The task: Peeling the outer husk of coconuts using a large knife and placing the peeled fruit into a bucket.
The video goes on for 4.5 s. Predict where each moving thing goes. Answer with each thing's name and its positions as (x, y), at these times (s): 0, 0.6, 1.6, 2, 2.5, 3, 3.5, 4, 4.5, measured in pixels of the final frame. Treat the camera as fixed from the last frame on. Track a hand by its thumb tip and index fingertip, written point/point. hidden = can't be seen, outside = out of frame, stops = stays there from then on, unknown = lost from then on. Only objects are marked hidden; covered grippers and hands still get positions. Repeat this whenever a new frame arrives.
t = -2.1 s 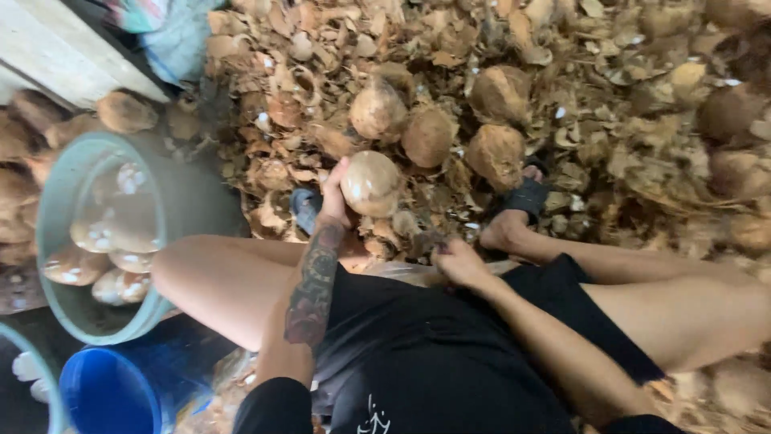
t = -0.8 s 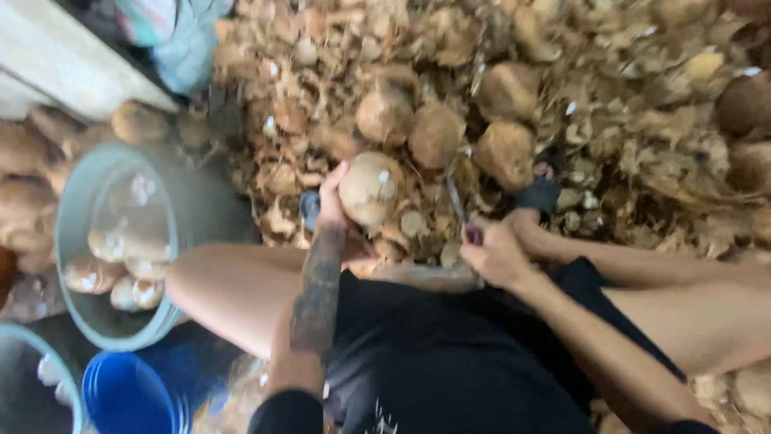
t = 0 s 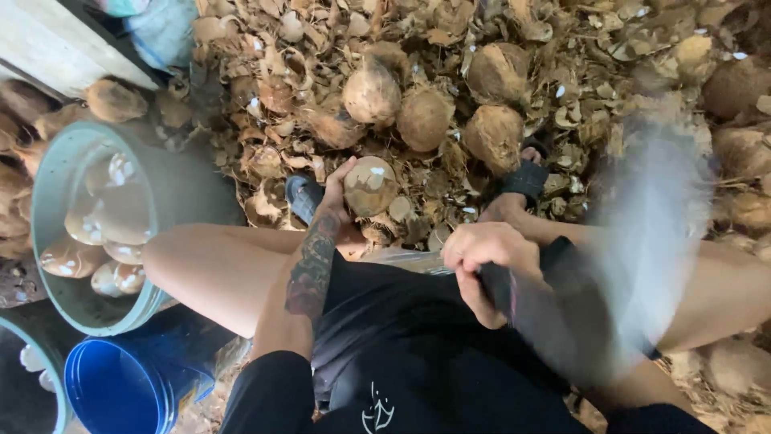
large curved knife: (614, 289) (619, 314) (408, 223) (565, 341) (446, 207) (452, 204) (438, 215) (417, 228) (516, 165)
smooth tan coconut with white patches: (370, 186) (367, 180) (354, 153) (371, 164) (362, 164) (365, 170) (363, 166) (363, 161) (374, 170)
left hand: (351, 157)/(370, 168) (346, 148)/(367, 156) (312, 136)/(342, 120) (371, 156)/(356, 135) (369, 156)/(361, 131) (335, 146)/(352, 148) (344, 154)/(354, 134) (366, 126)/(354, 147) (350, 138)/(371, 144)
right hand: (450, 265)/(462, 271) (448, 253)/(457, 264) (420, 293)/(424, 291) (440, 267)/(451, 270) (431, 317)/(443, 308) (450, 257)/(452, 271) (437, 253)/(442, 255) (452, 235)/(456, 236) (437, 264)/(456, 266)

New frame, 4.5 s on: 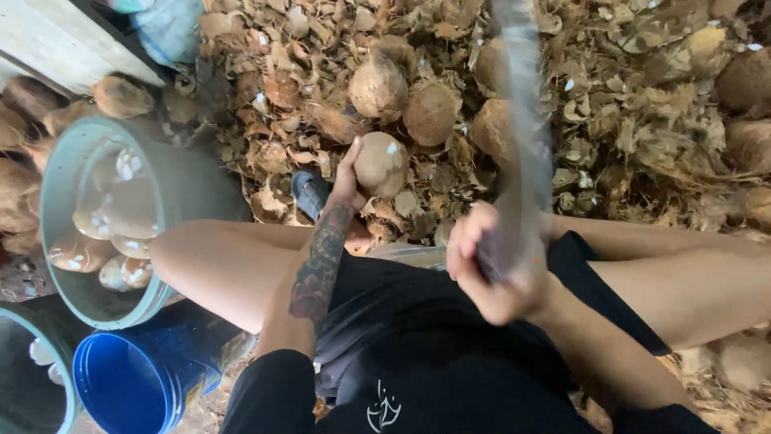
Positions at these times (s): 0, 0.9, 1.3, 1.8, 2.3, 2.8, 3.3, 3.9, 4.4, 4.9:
large curved knife: (525, 157) (428, 213) (574, 343) (617, 294) (415, 204) (618, 379) (412, 208) (430, 200) (552, 244) (440, 179)
smooth tan coconut with white patches: (379, 165) (382, 171) (378, 170) (369, 174) (373, 159) (362, 153) (373, 158) (364, 168) (375, 161) (366, 163)
left hand: (356, 134)/(377, 140) (354, 143)/(370, 142) (354, 135)/(376, 148) (351, 138)/(370, 151) (332, 137)/(358, 130) (331, 142)/(354, 132) (351, 144)/(365, 130) (334, 139)/(357, 143) (342, 141)/(369, 137) (335, 139)/(359, 136)
right hand: (445, 258)/(465, 259) (435, 253)/(444, 257) (443, 252)/(455, 254) (458, 254)/(458, 252) (408, 258)/(418, 261) (445, 274)/(462, 279) (424, 269)/(430, 268) (441, 255)/(440, 253) (448, 266)/(458, 266) (440, 254)/(445, 251)

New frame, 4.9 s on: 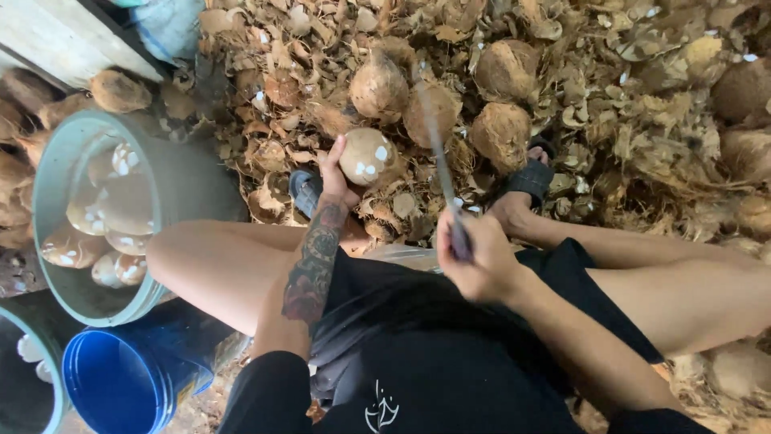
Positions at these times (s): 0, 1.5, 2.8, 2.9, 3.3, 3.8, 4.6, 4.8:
large curved knife: (443, 175) (423, 201) (416, 200) (432, 205) (586, 368) (442, 168) (590, 211) (409, 198)
smooth tan coconut with white patches: (367, 157) (373, 164) (365, 160) (366, 172) (369, 161) (371, 153) (355, 155) (354, 151)
left hand: (337, 131)/(361, 130) (336, 147)/(356, 138) (333, 139)/(352, 133) (335, 142)/(362, 132) (343, 134)/(361, 139) (328, 134)/(353, 126) (329, 139)/(346, 135) (338, 138)/(350, 129)
right hand: (441, 250)/(446, 247) (434, 246)/(435, 248) (434, 247)/(443, 257) (444, 250)/(449, 259) (443, 257)/(458, 268) (423, 238)/(431, 230) (455, 245)/(473, 255) (424, 235)/(430, 238)

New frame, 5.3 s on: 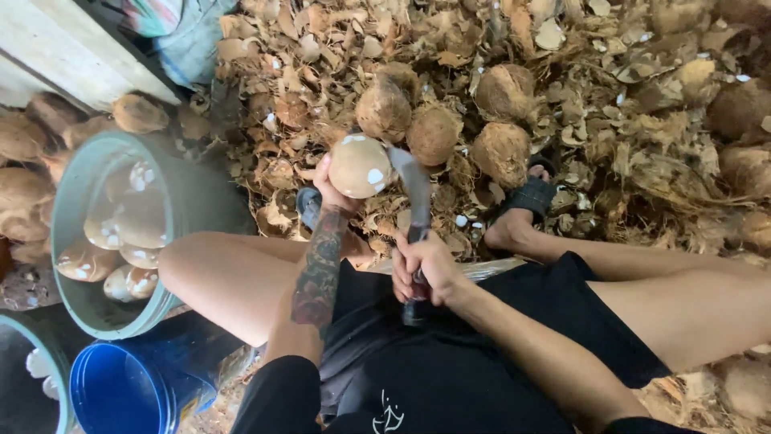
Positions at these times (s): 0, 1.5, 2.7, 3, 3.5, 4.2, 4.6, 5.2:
large curved knife: (418, 205) (452, 197) (421, 216) (428, 205) (412, 223) (415, 201) (386, 232) (386, 232)
smooth tan coconut with white patches: (359, 166) (371, 178) (382, 192) (384, 198) (391, 193) (358, 198) (317, 179) (171, 178)
left hand: (324, 158)/(349, 145) (332, 162)/(364, 148) (368, 165)/(377, 164) (379, 175)/(391, 169) (373, 164)/(385, 173) (319, 168)/(332, 193) (237, 175)/(256, 172) (139, 281)/(126, 281)
right hand: (408, 267)/(414, 262) (434, 274)/(443, 267) (443, 259)/(444, 239) (447, 248)/(446, 233) (448, 257)/(441, 230) (446, 218)/(445, 197) (289, 188)/(302, 160) (75, 206)/(97, 180)

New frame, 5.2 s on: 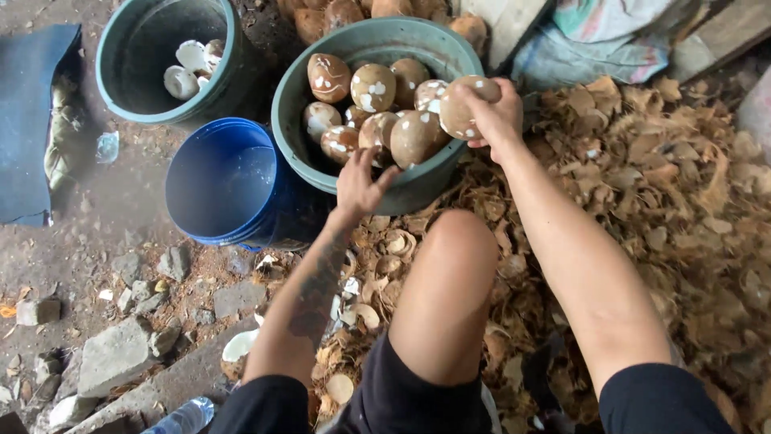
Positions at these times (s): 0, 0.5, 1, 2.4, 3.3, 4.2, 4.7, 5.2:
large curved knife: (538, 374) (538, 374) (538, 374) outside outside outside (650, 401) outside
smooth tan coconut with white patches: (469, 107) (428, 65) (385, 33) stops
fibrous brown coconut with tuft: hidden hidden hidden (605, 276) (575, 309) (536, 297) (533, 283) (530, 304)
left hand: (397, 170)/(380, 148) (403, 171)/(377, 135) (408, 145)/(396, 120) (591, 366)/(624, 341) (650, 377)/(668, 349) (627, 334)/(590, 316) (586, 306)/(595, 316) (601, 340)/(601, 344)
right hand: (461, 90)/(483, 85) (476, 106)/(489, 106) (568, 183)/(564, 181) outside outside outside (585, 405)/(591, 408) (652, 416)/(648, 393)

